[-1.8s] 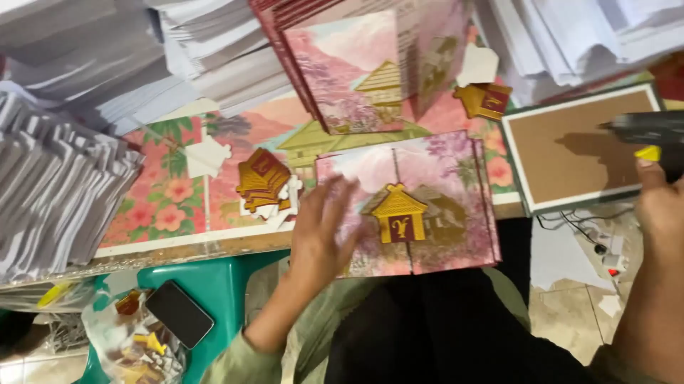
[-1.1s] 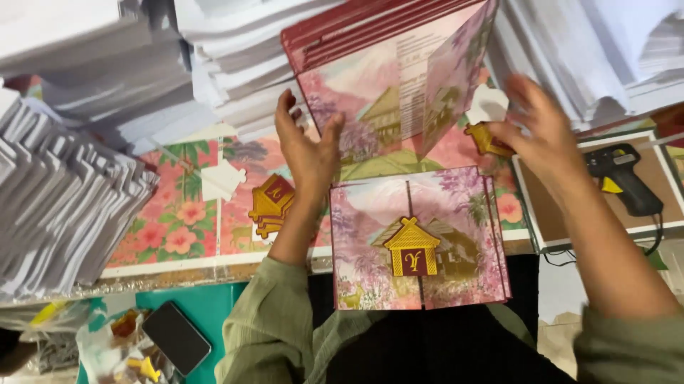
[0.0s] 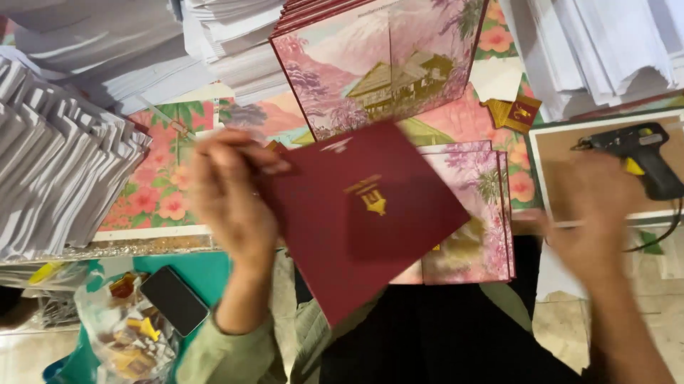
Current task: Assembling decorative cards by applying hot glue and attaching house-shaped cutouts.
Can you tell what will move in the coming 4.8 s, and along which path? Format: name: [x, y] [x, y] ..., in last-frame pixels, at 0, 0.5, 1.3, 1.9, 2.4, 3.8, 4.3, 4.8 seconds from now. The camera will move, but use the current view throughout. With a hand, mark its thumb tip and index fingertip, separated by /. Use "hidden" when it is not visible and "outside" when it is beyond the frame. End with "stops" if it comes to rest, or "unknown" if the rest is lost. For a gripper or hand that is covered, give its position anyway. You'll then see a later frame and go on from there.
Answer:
black hot glue gun: [635, 149] [635, 149] [635, 149] [631, 142] [523, 169] [493, 162] [558, 156] [615, 150]
pink gatefold card with maroon back: [361, 213] [330, 233] [305, 291] [421, 210] stops
gold and maroon house cutout: [217, 144] [217, 144] [217, 144] [217, 144] [217, 144] [217, 144] [209, 144] [363, 180]
left hand: [217, 151]/[251, 146] [272, 249]/[297, 232] [207, 305]/[225, 284] [350, 206]/[328, 174] [405, 276]/[423, 261] [347, 235]/[356, 227] [226, 158]/[202, 142] [329, 176]/[336, 171]
right hand: [521, 203]/[562, 157] [481, 208]/[456, 190] [474, 206]/[456, 190] [612, 169]/[672, 161] [527, 202]/[562, 167] [505, 180]/[504, 182] unknown

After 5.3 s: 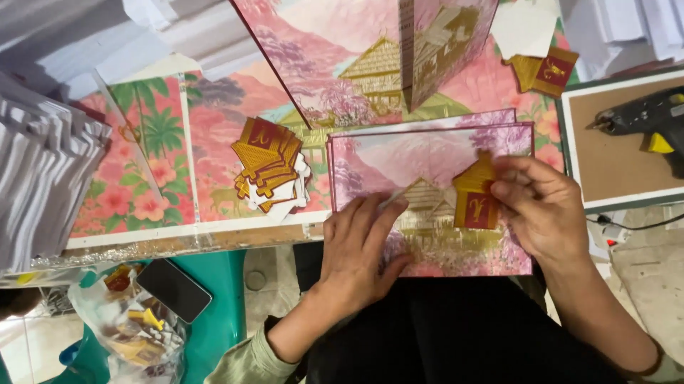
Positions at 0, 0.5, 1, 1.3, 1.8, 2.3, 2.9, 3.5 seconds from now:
black hot glue gun: [652, 119] [652, 119] [652, 119] [652, 119] [652, 119] [652, 119] [652, 119] [571, 158]
pink gatefold card with maroon back: [379, 53] [379, 53] [379, 53] [379, 53] [379, 53] [384, 48] [449, 203] [440, 203]
gold and maroon house cutout: [479, 194] [438, 208] [434, 206] [433, 206] [432, 211] [429, 214] hidden hidden
left hand: [409, 256]/[400, 203] [413, 256]/[419, 208] [412, 257]/[429, 215] [411, 255]/[430, 218] [412, 254]/[428, 224] [413, 261]/[424, 228] [436, 291]/[445, 267] [415, 279]/[439, 261]
right hand: [492, 190]/[495, 165] [450, 203]/[453, 189] [453, 197]/[449, 188] [450, 193]/[445, 187] [445, 199]/[441, 195] [433, 36]/outside [544, 198]/[546, 182] [570, 188]/[611, 145]

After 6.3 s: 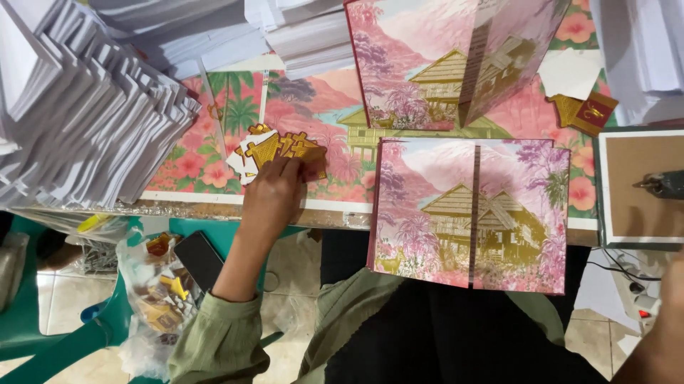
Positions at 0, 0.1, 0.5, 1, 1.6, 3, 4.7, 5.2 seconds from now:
black hot glue gun: [667, 185] [667, 185] [667, 185] [667, 185] [667, 185] outside hidden [663, 189]
pink gatefold card with maroon back: [457, 62] [457, 62] [457, 62] [457, 62] [457, 62] [471, 214] stops
gold and maroon house cutout: [308, 162] [312, 158] [522, 204] [474, 221] [469, 218] hidden hidden hidden
left hand: [299, 174]/[298, 165] [305, 172]/[301, 152] [468, 213]/[472, 185] [454, 248]/[460, 207] [465, 276]/[469, 219] [448, 288]/[460, 260] [317, 168]/[280, 146] [298, 158]/[276, 150]

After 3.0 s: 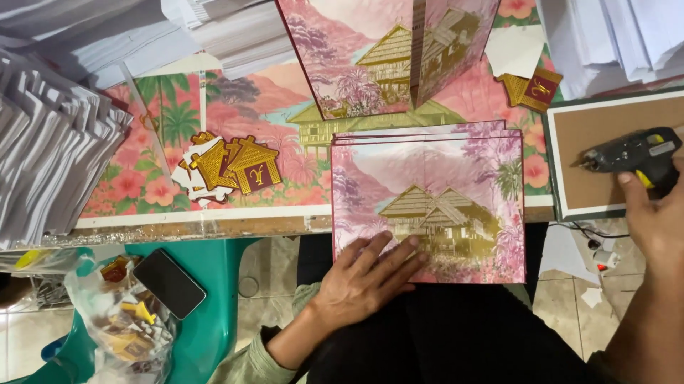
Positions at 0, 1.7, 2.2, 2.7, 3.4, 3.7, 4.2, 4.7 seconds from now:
black hot glue gun: [639, 156] hidden [608, 156] [636, 156] stops
gold and maroon house cutout: [253, 165] [254, 158] [247, 159] [358, 203] [416, 236] [414, 219] [478, 188] [448, 213]
pile of gold and white house cutouts: [214, 167] [204, 156] [199, 155] [220, 155] stops
left hand: [415, 283]/[423, 255] [270, 173]/[226, 154] [248, 165]/[222, 159] [336, 206]/[321, 199] [413, 264]/[433, 191] [403, 259]/[433, 194] [293, 172]/[271, 153] [420, 277]/[405, 236]

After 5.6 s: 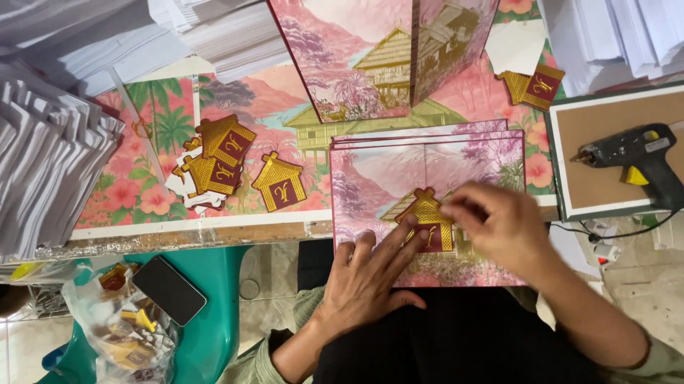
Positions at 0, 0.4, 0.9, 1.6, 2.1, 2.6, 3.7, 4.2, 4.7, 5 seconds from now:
black hot glue gun: [636, 154] [636, 154] [631, 158] [625, 165] [446, 205] [472, 180] [638, 157] stops
pink gatefold card with maroon back: [390, 55] [393, 36] [490, 124] [430, 226] stops
gold and maroon house cutout: [427, 222] [426, 224] [434, 248] hidden hidden hidden hidden hidden hidden hidden
gold and maroon house cutout: [279, 182] [279, 182] [279, 182] [279, 182] [279, 182] [280, 186] [381, 240] [389, 240] [405, 261] [407, 265]
left hand: [428, 306]/[424, 233] [424, 307]/[425, 236] [429, 316]/[415, 282] [411, 300]/[411, 265] [410, 296]/[411, 262] [301, 209]/[267, 187] [365, 266]/[374, 237] [378, 283]/[378, 264] [413, 347]/[393, 316] [427, 345]/[397, 317]
right hand: [448, 202]/[452, 195] [440, 26]/outside [599, 133]/[615, 120] [614, 189]/[644, 163] [464, 207]/[476, 184] [484, 181]/[504, 164] [380, 298]/[374, 274] [396, 308]/[383, 290] [400, 308]/[398, 305] [413, 304]/[403, 299]

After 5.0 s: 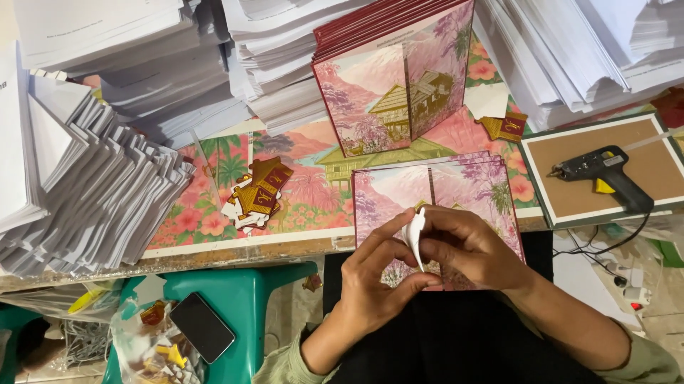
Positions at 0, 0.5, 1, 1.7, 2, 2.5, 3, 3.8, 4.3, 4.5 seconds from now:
pink gatefold card with maroon back: [395, 83] [395, 83] [395, 83] [395, 83] [395, 83] [395, 83] [395, 83] [400, 81] [487, 135] [444, 211]
gold and maroon house cutout: [418, 236] [417, 241] [433, 245] [452, 228] [467, 217] [447, 231] [439, 228] [439, 233] [435, 241] hidden
gold and maroon house cutout: hidden [408, 245] [374, 226] [305, 175] stops
left hand: [436, 279]/[412, 266] [418, 274]/[409, 275] [357, 230]/[372, 238] [436, 243]/[436, 227] [425, 229]/[418, 208] [417, 258]/[409, 218] [408, 256]/[429, 228] [430, 280]/[427, 234] [426, 289]/[403, 248] [436, 299]/[427, 254]
right hand: [422, 246]/[416, 252] [418, 251]/[414, 258] [458, 242]/[444, 249] [458, 234]/[447, 233] [484, 213]/[489, 199] [467, 227]/[466, 217] [449, 225]/[449, 219] [433, 78]/[473, 57] [569, 156]/[587, 147] [521, 226]/[520, 215]

